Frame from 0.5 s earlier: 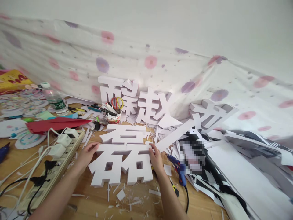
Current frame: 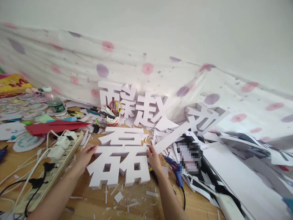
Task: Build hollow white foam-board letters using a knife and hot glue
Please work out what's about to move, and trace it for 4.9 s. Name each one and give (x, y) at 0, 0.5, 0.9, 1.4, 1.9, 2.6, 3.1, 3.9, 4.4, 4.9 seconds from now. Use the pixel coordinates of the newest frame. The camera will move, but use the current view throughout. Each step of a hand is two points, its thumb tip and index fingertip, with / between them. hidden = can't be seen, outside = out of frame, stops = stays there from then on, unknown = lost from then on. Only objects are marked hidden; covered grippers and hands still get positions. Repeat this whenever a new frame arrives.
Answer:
flat white foam-board character cutout: (120, 153) (120, 153) (120, 154) (113, 160) (113, 160) (114, 163) (116, 165) (115, 162) stops
hollow white foam-board character body: (121, 158) (121, 158) (120, 158) (112, 164) (113, 163) (112, 166) stops
long white foam-board strip: (172, 137) (172, 137) (172, 137) (172, 137) (172, 137) (172, 137) (172, 137) (174, 145) (170, 142) (169, 138)
left hand: (97, 147)/(98, 147) (99, 148)/(99, 148) (99, 146)/(99, 147) (102, 139)/(102, 138) (105, 140)/(104, 138) (109, 142)/(107, 140) (121, 146)/(113, 141) (116, 141)/(112, 135) (112, 141)/(110, 136) (110, 140)/(104, 137)
right hand: (147, 149)/(146, 146) (148, 155)/(144, 146) (149, 156)/(145, 148) (139, 177)/(140, 170) (137, 180)/(138, 172) (132, 181)/(136, 170) (151, 191)/(151, 178) (160, 158)/(153, 151) (159, 149)/(154, 148) (166, 142)/(162, 142)

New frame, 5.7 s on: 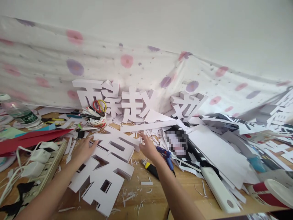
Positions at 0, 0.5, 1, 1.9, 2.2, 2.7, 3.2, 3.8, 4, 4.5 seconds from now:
flat white foam-board character cutout: (106, 163) (111, 161) (105, 162) (100, 163) (99, 163) (97, 163) (89, 172) (87, 168) stops
hollow white foam-board character body: (106, 166) (112, 165) (107, 166) (102, 167) stops
blue hot glue gun: (165, 155) (165, 155) (165, 155) (165, 154) (172, 153) (164, 156) (157, 156) (154, 162) stops
left hand: (97, 140)/(92, 139) (101, 138)/(97, 138) (109, 134)/(107, 131) (125, 168)/(123, 149) (126, 161)/(123, 151) (121, 160)/(122, 156) (110, 160)/(113, 156) (115, 154)/(112, 143) stops
right hand: (142, 145)/(139, 135) (138, 154)/(145, 140) (142, 173)/(146, 156) (162, 157)/(164, 157) (167, 156)/(169, 159) (159, 160)/(160, 164) (153, 160)/(154, 163) (151, 168)/(153, 169) stops

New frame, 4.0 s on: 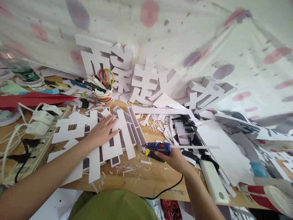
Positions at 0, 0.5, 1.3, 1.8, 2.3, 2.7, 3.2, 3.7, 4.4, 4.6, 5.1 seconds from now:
blue hot glue gun: (160, 147) (160, 148) (156, 140) (153, 135) (156, 139) (158, 142) (154, 136) (150, 128) (148, 120) (145, 109) (137, 104)
right hand: (156, 152)/(155, 152) (156, 152)/(156, 152) (152, 144)/(151, 144) (149, 138)/(149, 138) unknown

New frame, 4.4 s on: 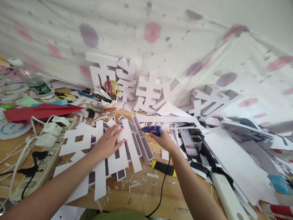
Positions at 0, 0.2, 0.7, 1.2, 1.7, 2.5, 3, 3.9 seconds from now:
blue hot glue gun: (153, 130) (149, 119) (142, 114) (144, 115) (144, 117) (148, 124) (151, 130) (140, 111)
right hand: (149, 133)/(151, 136) (145, 122)/(149, 127) (138, 116)/(141, 120) (140, 118)/(143, 123) (140, 120)/(143, 124) (144, 127)/(149, 133) (148, 134)/(154, 138) (137, 114)/(141, 117)

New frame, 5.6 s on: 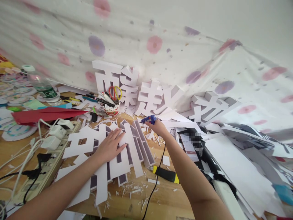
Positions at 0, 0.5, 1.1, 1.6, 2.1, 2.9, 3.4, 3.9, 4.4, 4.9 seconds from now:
blue hot glue gun: (149, 120) (149, 121) (152, 126) (155, 131) (159, 142) (158, 136) (158, 137) (163, 144) (161, 144) (163, 148)
right hand: (146, 122)/(150, 127) (145, 124)/(149, 128) (148, 129)/(153, 134) (151, 135)/(157, 140) (156, 146)/(158, 148) (154, 140)/(157, 144) (154, 141)/(158, 147) (159, 147)/(161, 152) (158, 147)/(160, 152) (160, 151)/(163, 157)

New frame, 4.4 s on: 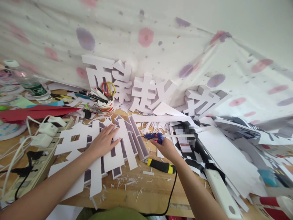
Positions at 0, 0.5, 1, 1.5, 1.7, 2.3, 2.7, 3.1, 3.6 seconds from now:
blue hot glue gun: (155, 137) (157, 141) (157, 142) (161, 147) (163, 150) (164, 153) (165, 157) (158, 154) (152, 151)
right hand: (151, 140)/(154, 145) (153, 144)/(157, 149) (154, 145)/(155, 149) (157, 151)/(159, 155) (158, 153)/(159, 157) unknown

